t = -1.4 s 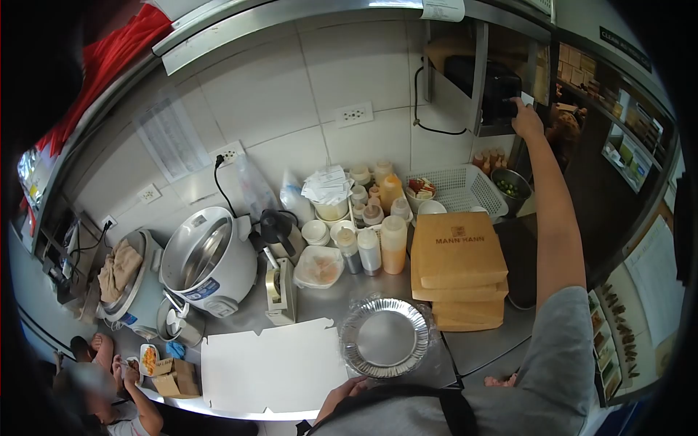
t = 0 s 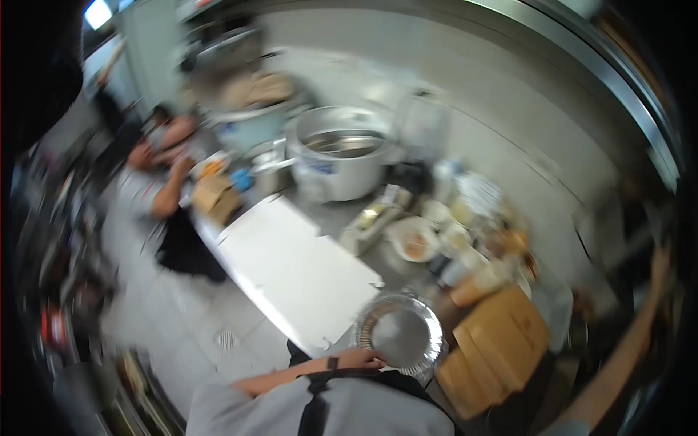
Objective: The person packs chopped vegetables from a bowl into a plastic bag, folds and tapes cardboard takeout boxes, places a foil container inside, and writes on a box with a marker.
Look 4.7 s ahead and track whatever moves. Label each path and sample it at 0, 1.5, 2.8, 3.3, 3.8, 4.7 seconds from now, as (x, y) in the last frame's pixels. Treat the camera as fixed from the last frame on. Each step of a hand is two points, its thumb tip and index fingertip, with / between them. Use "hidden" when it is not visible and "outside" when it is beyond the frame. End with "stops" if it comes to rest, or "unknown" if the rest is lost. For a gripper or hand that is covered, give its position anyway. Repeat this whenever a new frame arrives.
white receipt paper strip: hidden (662, 243) (662, 254) (566, 323) (337, 296) (260, 238)
left hand: (383, 364)/(385, 360) (369, 372)/(376, 359) (623, 276)/(638, 269) (547, 335)/(566, 312) (315, 291)/(314, 286) (240, 239)/(248, 232)
right hand: (658, 240)/(666, 233) (660, 243)/(666, 247) (659, 272)/(662, 270) (559, 349)/(560, 338) (356, 308)/(357, 303) (269, 251)/(267, 246)

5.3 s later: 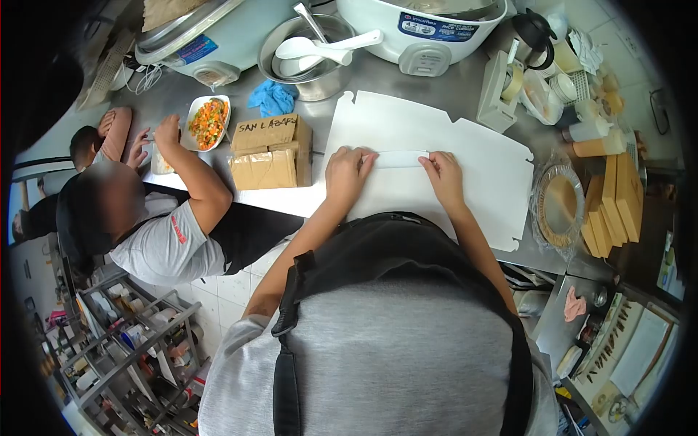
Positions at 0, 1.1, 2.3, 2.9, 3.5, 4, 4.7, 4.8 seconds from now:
white receipt paper strip: (400, 159) (397, 158) (408, 168) (407, 157) (412, 151) (409, 155) (405, 160) (402, 160)
white marker pen: (513, 51) (513, 51) (513, 51) (513, 51) (535, 60) (447, 172) (570, 190) (564, 192)
black marker cap: hidden hidden hidden hidden (507, 67) (450, 102) (368, 161) (366, 161)
left hand: (375, 158)/(369, 158) (375, 155)/(363, 160) (393, 174)/(405, 157) (382, 191)/(383, 162) (392, 170)/(395, 145) (434, 196)/(418, 202) (382, 174)/(370, 165) (380, 173)/(369, 167)
right hand: (422, 160)/(431, 164) (420, 158)/(426, 159) (425, 189)/(419, 166) (469, 115)/(457, 102) (543, 55)/(541, 58) (447, 157)/(435, 176) (585, 184)/(568, 180) (573, 182)/(561, 184)

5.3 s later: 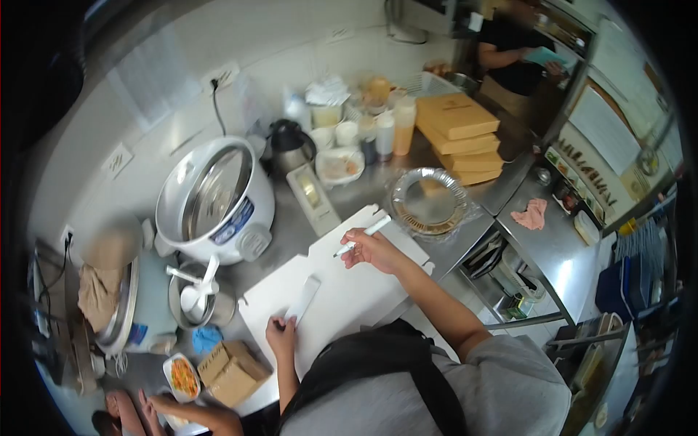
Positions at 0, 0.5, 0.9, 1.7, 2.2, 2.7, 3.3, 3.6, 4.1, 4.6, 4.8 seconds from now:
white receipt paper strip: (303, 300) (291, 315) stops
white marker pen: (363, 235) (299, 292) (305, 295) (296, 292) (295, 290) (296, 293) (295, 293) (295, 294) (298, 287) (298, 289) (301, 284)
right hand: (348, 235)/(343, 243) (288, 298)/(289, 301) (297, 306)/(295, 303) (282, 304)/(288, 298) (284, 301)/(295, 299) (284, 302)/(294, 300) (286, 305)/(296, 301) (285, 305)/(294, 302) (287, 300)/(298, 297) stops

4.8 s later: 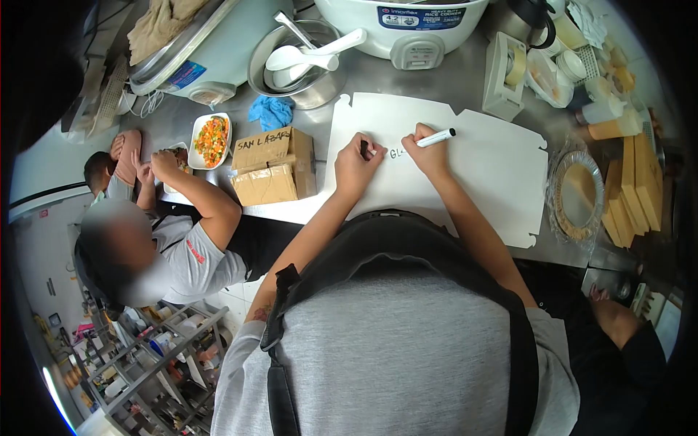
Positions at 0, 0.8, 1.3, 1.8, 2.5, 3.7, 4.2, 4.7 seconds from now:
white receipt paper strip: (398, 153) (406, 151) (407, 151) stops
white marker pen: (433, 138) (445, 137) (439, 140) (440, 143) (447, 140) (452, 141) stops
right hand: (406, 138)/(418, 145) (416, 134)/(428, 143) (413, 139)/(426, 146) (416, 138)/(427, 146) (423, 135)/(435, 144) (427, 134)/(438, 144) (435, 134)/(448, 143) (430, 137)/(443, 145)

